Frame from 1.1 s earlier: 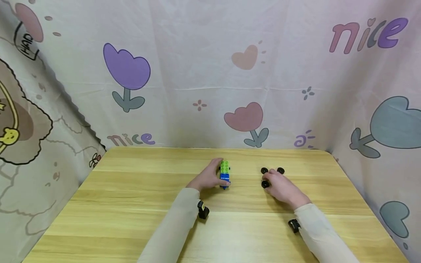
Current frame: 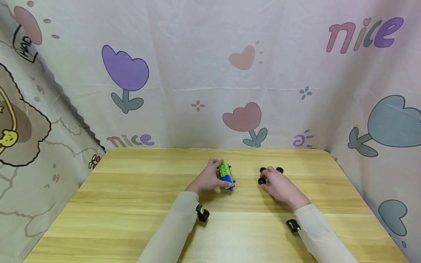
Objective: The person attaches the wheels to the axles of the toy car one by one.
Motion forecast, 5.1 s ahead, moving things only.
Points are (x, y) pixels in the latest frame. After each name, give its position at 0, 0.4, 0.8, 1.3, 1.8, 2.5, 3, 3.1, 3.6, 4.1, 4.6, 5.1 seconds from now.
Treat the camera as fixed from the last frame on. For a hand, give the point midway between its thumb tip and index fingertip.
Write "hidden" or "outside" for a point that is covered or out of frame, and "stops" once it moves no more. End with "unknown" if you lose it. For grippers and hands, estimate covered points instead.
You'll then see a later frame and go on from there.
black toy wheel: (262, 181) (258, 178) (256, 178) (251, 180) (245, 182) (238, 185) stops
right hand: (258, 183) (254, 181) (251, 181) (247, 183) (240, 185) (233, 189) (233, 189) (233, 189) (231, 190) (235, 187) stops

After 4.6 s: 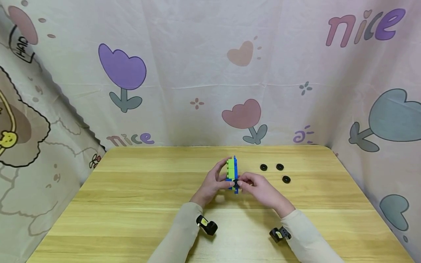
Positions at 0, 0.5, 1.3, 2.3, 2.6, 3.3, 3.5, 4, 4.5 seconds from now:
right hand: (234, 185) (234, 185) (234, 185) (268, 174) (280, 176) (283, 181) (283, 181) (283, 182) (280, 180)

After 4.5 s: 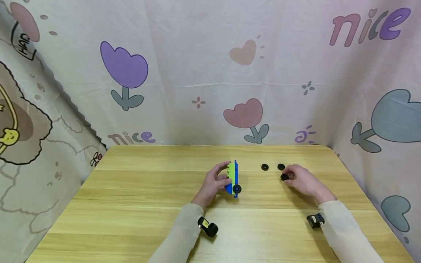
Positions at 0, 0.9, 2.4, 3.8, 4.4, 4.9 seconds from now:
black toy wheel: (285, 177) (276, 175) (257, 171) (243, 171) (241, 171) (240, 172)
right hand: (281, 179) (273, 177) (253, 175) (238, 174) stops

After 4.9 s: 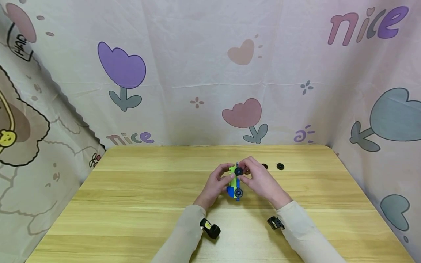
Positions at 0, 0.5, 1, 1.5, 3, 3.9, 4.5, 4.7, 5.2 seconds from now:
green and blue toy car: (234, 181) (234, 183) (233, 181) (234, 181) (235, 181) (238, 181) (238, 178) (240, 174) (240, 173)
black toy wheel: (238, 193) (238, 195) (235, 193) (236, 193) (238, 192) (233, 194) (228, 189) (230, 184) (230, 181)
black toy wheel: (238, 172) (238, 173) (238, 172) (238, 171) (240, 171) (246, 180) (246, 184) (248, 181) (248, 180)
left hand: (230, 170) (230, 171) (231, 170) (231, 169) (231, 170) (234, 177) (233, 176) (228, 173) (226, 170)
right hand: (235, 174) (236, 171) (238, 174) (238, 174) (237, 171) (241, 171) (244, 176) (246, 173) (246, 173)

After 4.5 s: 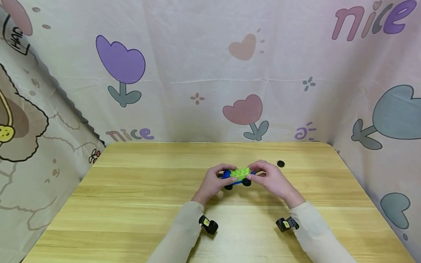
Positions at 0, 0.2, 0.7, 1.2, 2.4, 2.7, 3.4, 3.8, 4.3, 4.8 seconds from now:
green and blue toy car: (238, 175) (241, 172) (241, 170) (236, 173) (235, 172) (233, 171) (230, 174) stops
black toy wheel: (228, 186) (230, 181) (230, 178) hidden hidden hidden (235, 165) stops
black toy wheel: (247, 182) (249, 178) (248, 178) (242, 182) hidden hidden hidden (235, 184) stops
left hand: (233, 174) (228, 170) (227, 167) (225, 166) (227, 163) (226, 163) (226, 165) stops
right hand: (244, 174) (247, 171) (247, 171) (247, 170) (239, 181) (237, 181) (233, 184) (239, 179) (262, 169) (262, 164)

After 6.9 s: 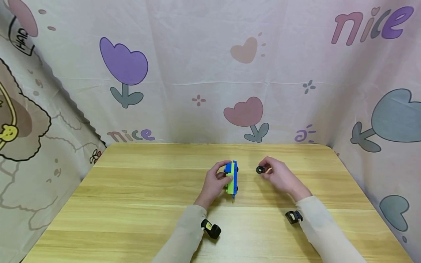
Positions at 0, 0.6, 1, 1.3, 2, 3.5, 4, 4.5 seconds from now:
black toy wheel: (260, 169) (255, 170) (249, 170) (245, 170) (238, 170) stops
right hand: (257, 173) (252, 173) (246, 173) (241, 173) (235, 172) stops

